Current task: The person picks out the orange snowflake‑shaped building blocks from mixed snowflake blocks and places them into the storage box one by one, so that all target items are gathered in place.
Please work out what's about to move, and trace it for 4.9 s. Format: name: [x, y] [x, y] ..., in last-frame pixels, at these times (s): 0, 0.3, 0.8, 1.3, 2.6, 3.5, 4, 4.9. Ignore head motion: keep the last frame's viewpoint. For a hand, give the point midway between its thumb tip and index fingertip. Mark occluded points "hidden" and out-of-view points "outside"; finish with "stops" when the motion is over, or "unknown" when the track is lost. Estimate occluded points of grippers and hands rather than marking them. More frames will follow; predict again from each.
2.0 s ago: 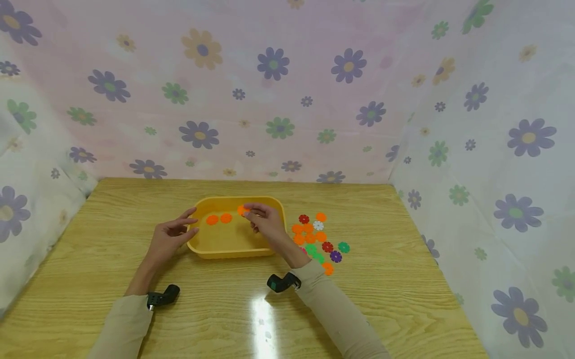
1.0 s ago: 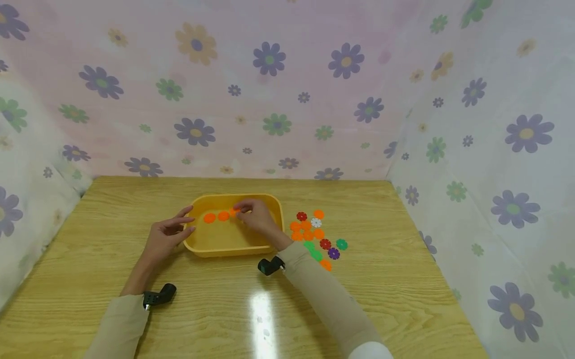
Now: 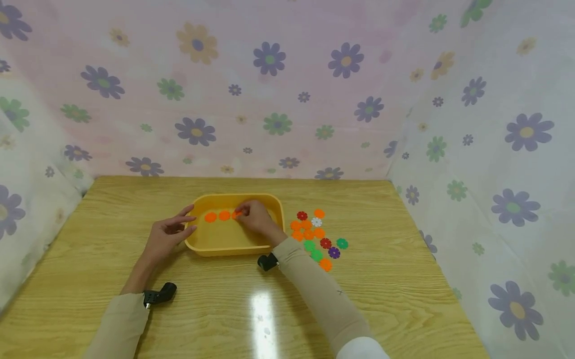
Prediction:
right hand: [239, 216] [239, 217] [241, 214] [240, 215] [243, 197] [321, 204] [326, 210] [324, 211]

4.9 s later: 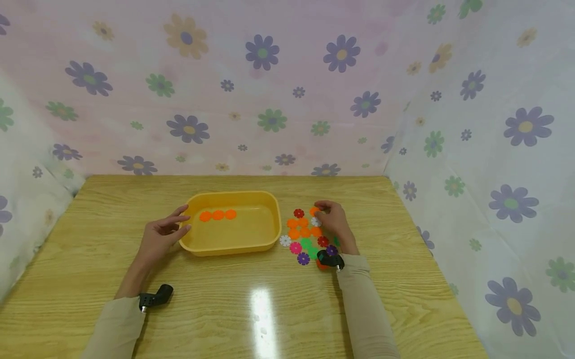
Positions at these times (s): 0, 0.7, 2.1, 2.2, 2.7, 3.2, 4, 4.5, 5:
orange snowflake block: [314, 211] [314, 213] [317, 206] [317, 206] [306, 208] [284, 213] [248, 215] [243, 218] [242, 209]
right hand: [321, 208] [319, 213] [325, 204] [325, 204] [314, 207] [291, 212] [254, 214] [250, 216] [249, 205]

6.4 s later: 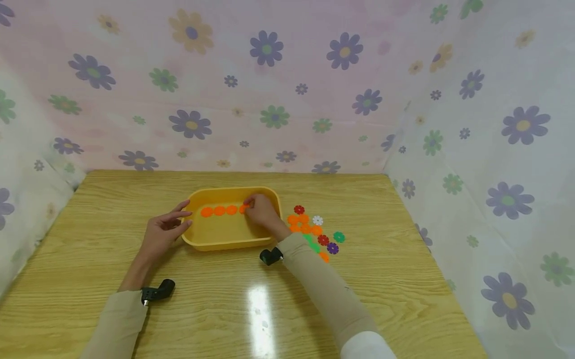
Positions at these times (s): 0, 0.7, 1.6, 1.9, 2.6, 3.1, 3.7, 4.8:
right hand: [249, 208] [247, 208] [248, 208] [248, 209] [247, 206] [256, 184] [318, 209] [322, 228]

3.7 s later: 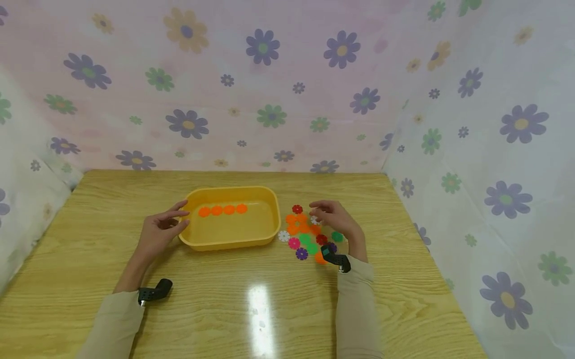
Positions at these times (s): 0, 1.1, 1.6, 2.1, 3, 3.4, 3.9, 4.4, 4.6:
orange snowflake block: [315, 229] [315, 229] [315, 229] [315, 230] [312, 229] [293, 225] [259, 223] [249, 205] [249, 200]
right hand: [316, 208] [320, 227] [319, 230] [319, 232] [317, 230] [296, 226] [265, 222] [252, 206] [252, 201]

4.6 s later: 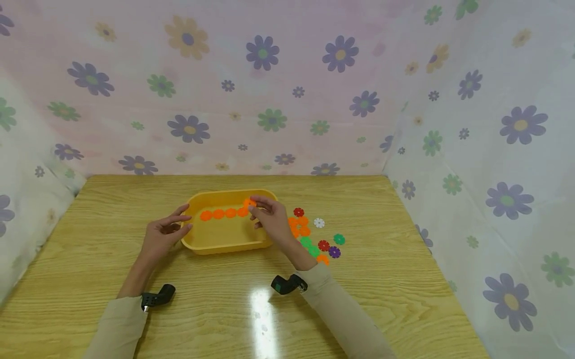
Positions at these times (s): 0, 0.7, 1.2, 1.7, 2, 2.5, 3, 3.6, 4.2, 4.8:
right hand: [253, 204] [253, 205] [256, 209] [258, 210] [259, 212] [258, 209] [261, 212] [261, 212] [257, 211] [273, 179]

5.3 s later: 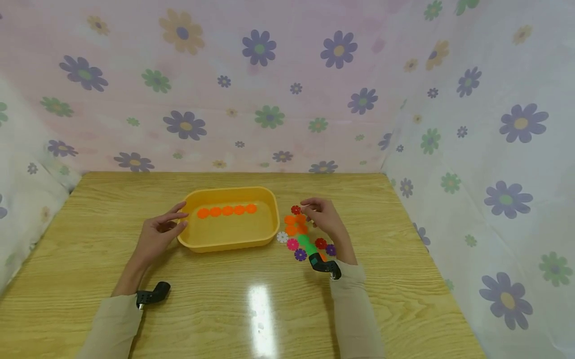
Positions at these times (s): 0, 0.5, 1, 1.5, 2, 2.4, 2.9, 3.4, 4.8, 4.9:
orange snowflake block: [323, 255] [323, 255] [323, 255] [319, 258] [320, 257] [318, 249] [305, 248] [286, 252] [248, 234] [245, 231]
right hand: [307, 207] [323, 237] [324, 260] [324, 261] [326, 259] [319, 251] [307, 250] [289, 254] [255, 238] [253, 235]

